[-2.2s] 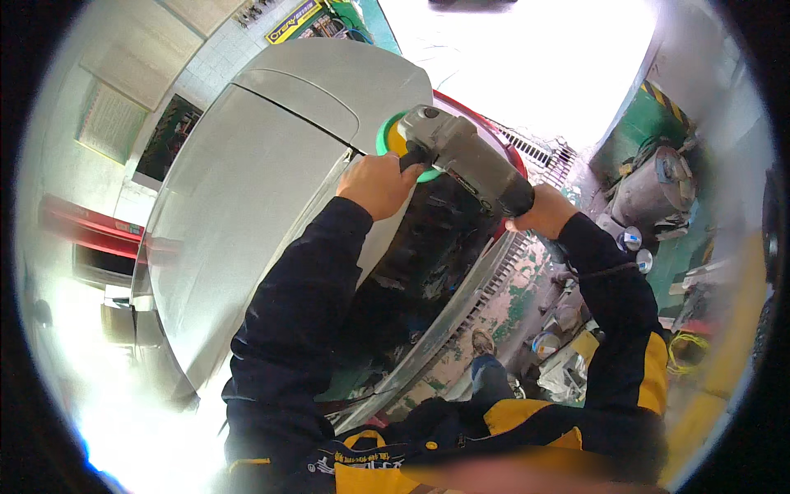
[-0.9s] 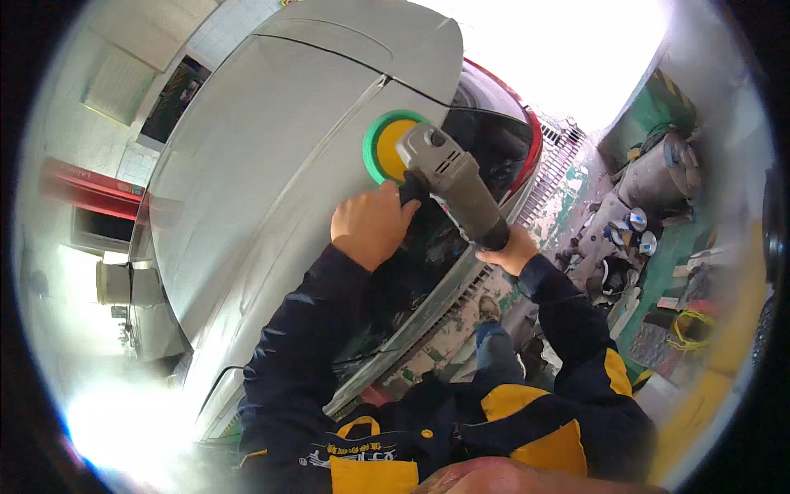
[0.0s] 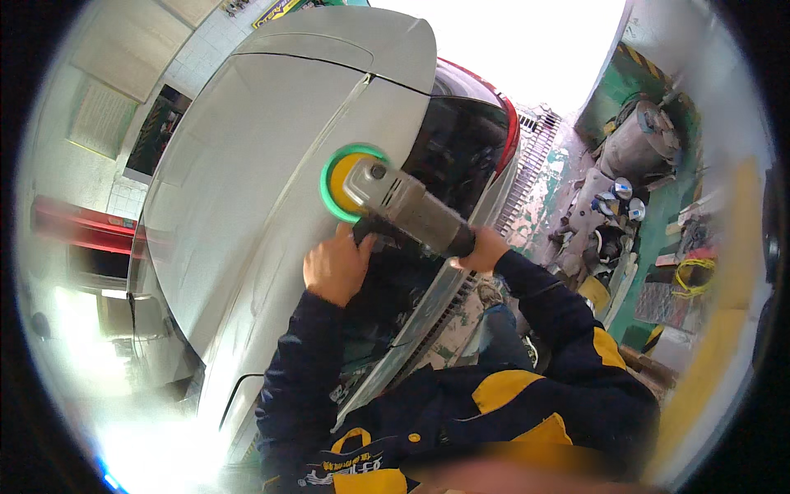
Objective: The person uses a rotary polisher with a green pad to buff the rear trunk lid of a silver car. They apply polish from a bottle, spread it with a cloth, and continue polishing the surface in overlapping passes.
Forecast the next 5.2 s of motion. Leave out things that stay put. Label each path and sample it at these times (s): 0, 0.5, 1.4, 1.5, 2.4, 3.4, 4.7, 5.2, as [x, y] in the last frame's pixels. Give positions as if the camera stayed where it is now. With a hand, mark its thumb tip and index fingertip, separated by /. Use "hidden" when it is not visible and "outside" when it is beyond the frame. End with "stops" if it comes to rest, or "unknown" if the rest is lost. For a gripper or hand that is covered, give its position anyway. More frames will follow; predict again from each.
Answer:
grey rotary polisher with green pad: [405, 207] [456, 137] [336, 313] [344, 298] [421, 195] [278, 330] [278, 331] [256, 356]
left hand: [372, 238]/[347, 236] [430, 156]/[404, 160] [315, 353]/[297, 358] [321, 339]/[302, 344] [395, 232]/[372, 236] [264, 366]/[257, 368] [256, 358]/[256, 365] [245, 382]/[246, 386]
right hand: [455, 263]/[461, 246] [492, 207]/[495, 200] [400, 336]/[402, 307] [406, 325]/[410, 298] [473, 254]/[478, 242] [363, 361]/[356, 338] [351, 367]/[360, 338] [320, 391]/[336, 362]

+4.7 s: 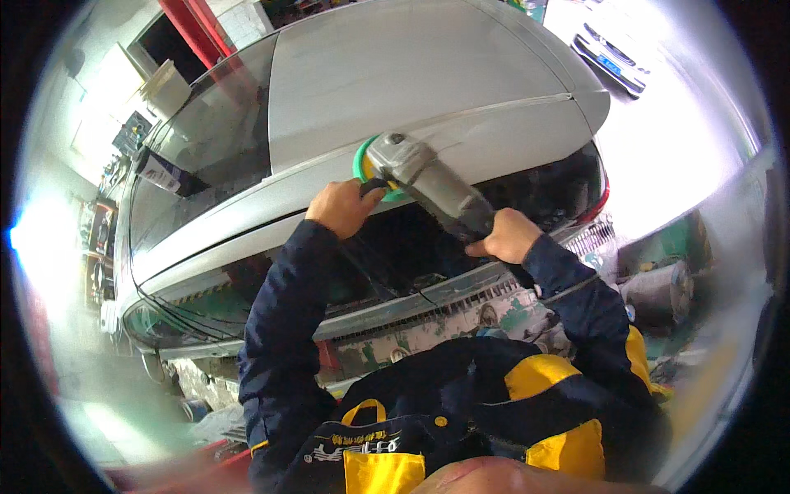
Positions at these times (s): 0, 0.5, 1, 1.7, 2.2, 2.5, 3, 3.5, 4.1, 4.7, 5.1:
grey rotary polisher with green pad: [430, 183] [387, 187] [391, 186] [494, 161] [444, 174] [541, 151] [601, 141] [531, 154] [603, 143] [592, 152] [615, 128]
left hand: [380, 191]/[358, 201] [341, 204]/[322, 213] [344, 208]/[323, 209] [451, 167]/[422, 181] [394, 186]/[370, 202] [503, 148]/[472, 158] [581, 134]/[554, 138] [497, 154]/[468, 163] [581, 133]/[556, 135] [575, 140]/[548, 138] [594, 113]/[569, 108]
right hand: [471, 251]/[484, 236] [435, 253]/[457, 241] [441, 247]/[464, 238] [535, 225]/[537, 215] [490, 238]/[512, 230] [572, 213]/[573, 206] [621, 197]/[624, 198] [566, 214]/[576, 209] [619, 198]/[621, 198] [597, 213]/[601, 210] [629, 177]/[633, 179]

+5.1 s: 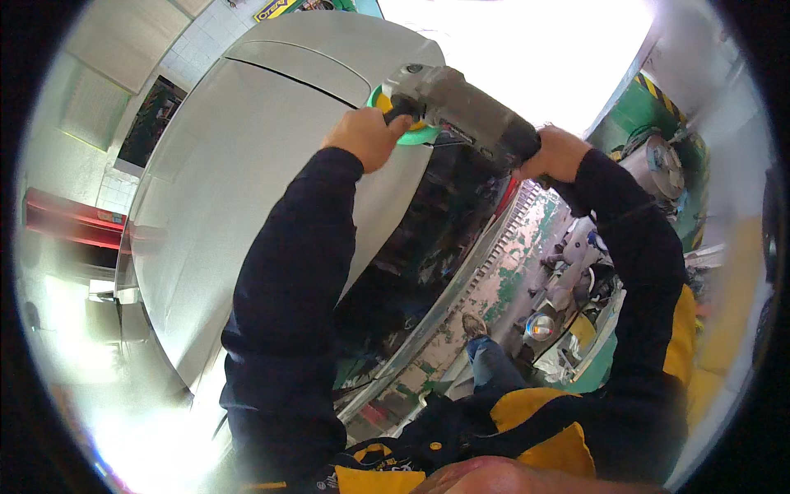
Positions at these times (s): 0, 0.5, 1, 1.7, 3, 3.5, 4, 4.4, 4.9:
grey rotary polisher with green pad: [459, 111] [461, 86] [483, 76] [479, 126] [483, 90] [505, 113] [476, 201] [412, 248] [456, 201]
left hand: [408, 119]/[374, 135] [410, 89]/[374, 107] [439, 66]/[402, 73] [444, 116]/[405, 112] [436, 74]/[396, 81] [482, 75]/[453, 54] [447, 197]/[415, 187] [384, 283]/[353, 282] [430, 233]/[402, 231]
right hand: [519, 175]/[531, 163] [510, 141]/[527, 132] [519, 130]/[533, 126] [497, 201]/[507, 203] [510, 152]/[519, 155] [515, 162]/[514, 166] [481, 279]/[482, 270] [451, 318]/[453, 293] [491, 276]/[493, 261]

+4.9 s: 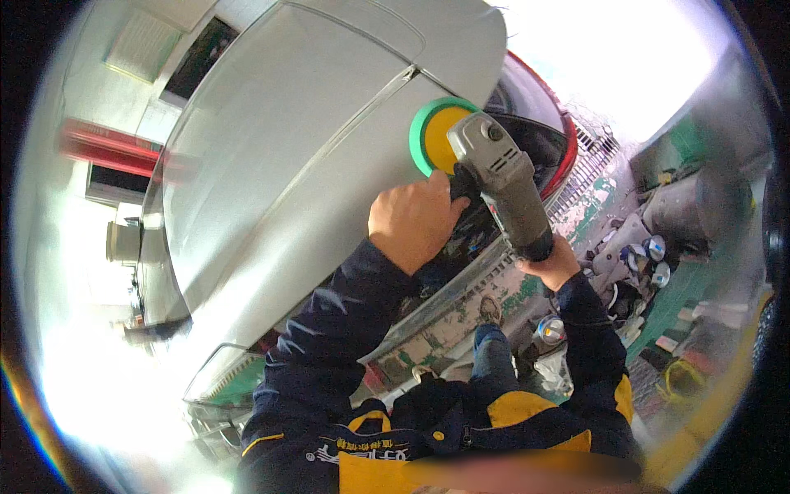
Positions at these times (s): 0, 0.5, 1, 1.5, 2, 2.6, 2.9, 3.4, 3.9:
grey rotary polisher with green pad: [496, 175] [353, 284] [379, 272] [527, 119] [560, 61] [517, 113] [459, 185] [331, 284] [465, 149]
left hand: [460, 202]/[431, 194] [319, 330]/[297, 328] [335, 309]/[313, 300] [481, 122]/[450, 116] [510, 39]/[479, 35] [458, 122]/[426, 126] [407, 213]/[377, 212] [294, 315]/[279, 310] [404, 165]/[373, 167]
right hand: [516, 264]/[521, 248] [409, 336]/[422, 306] [425, 336]/[442, 312] [552, 208]/[559, 189] [583, 130]/[594, 130] [568, 194]/[577, 177] [509, 270]/[520, 244] [401, 335]/[420, 312] [517, 233]/[538, 213]

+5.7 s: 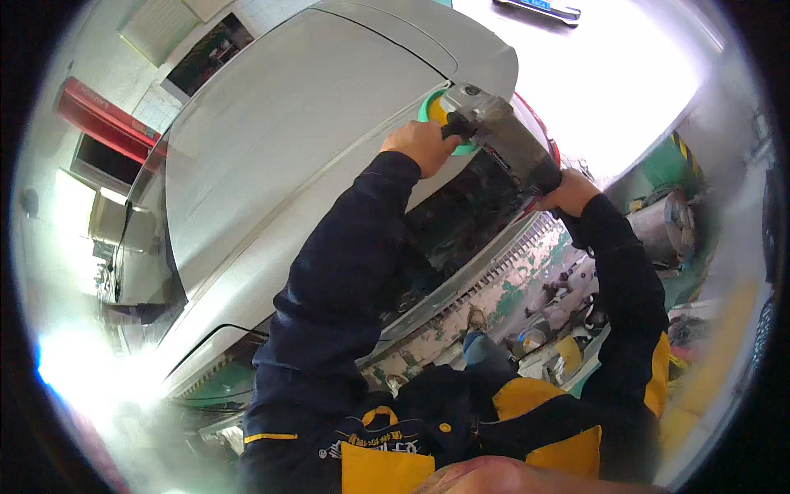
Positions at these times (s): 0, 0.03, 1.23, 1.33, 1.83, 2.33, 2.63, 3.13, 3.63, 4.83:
grey rotary polisher with green pad: [499, 133] [498, 135] [286, 283] [308, 265] [478, 160] [391, 226] [318, 287] [350, 272] [486, 178] [303, 316]
left hand: [454, 140]/[427, 147] [453, 142]/[427, 148] [258, 313]/[250, 315] [277, 296]/[266, 299] [437, 176]/[414, 180] [349, 259]/[329, 255] [289, 322]/[272, 317] [315, 303]/[294, 298] [456, 187]/[431, 179] [284, 351]/[267, 351]
right hand: [535, 207]/[545, 195] [535, 208]/[546, 196] [359, 329]/[376, 304] [384, 315]/[400, 290] [518, 236]/[525, 224] [446, 294]/[458, 278] [383, 333]/[398, 311] [407, 325]/[426, 307] [504, 251]/[514, 246] [365, 346]/[378, 325]

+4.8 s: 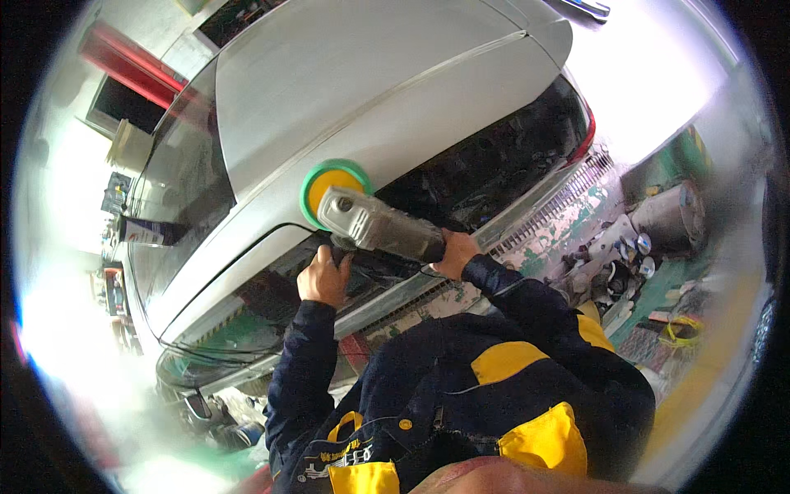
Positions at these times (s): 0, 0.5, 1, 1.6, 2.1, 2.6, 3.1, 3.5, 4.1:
grey rotary polisher with green pad: [373, 222] [454, 180] [563, 114] [516, 143] [370, 225] [382, 232] [375, 209] [374, 188] [391, 180]
left hand: [350, 257]/[329, 258] [432, 207]/[409, 204] [556, 115]/[534, 108] [509, 155]/[485, 155] [349, 261]/[331, 263] [356, 267]/[338, 273] [347, 241]/[327, 247] [336, 212]/[317, 219] [340, 190]/[322, 200]
right hand: [431, 261]/[442, 243] [492, 235]/[498, 217] [569, 180]/[568, 171] [541, 210]/[545, 198] [437, 259]/[438, 233] [445, 265]/[444, 238] [437, 259]/[439, 235] [435, 253]/[441, 231] [436, 261]/[440, 245]

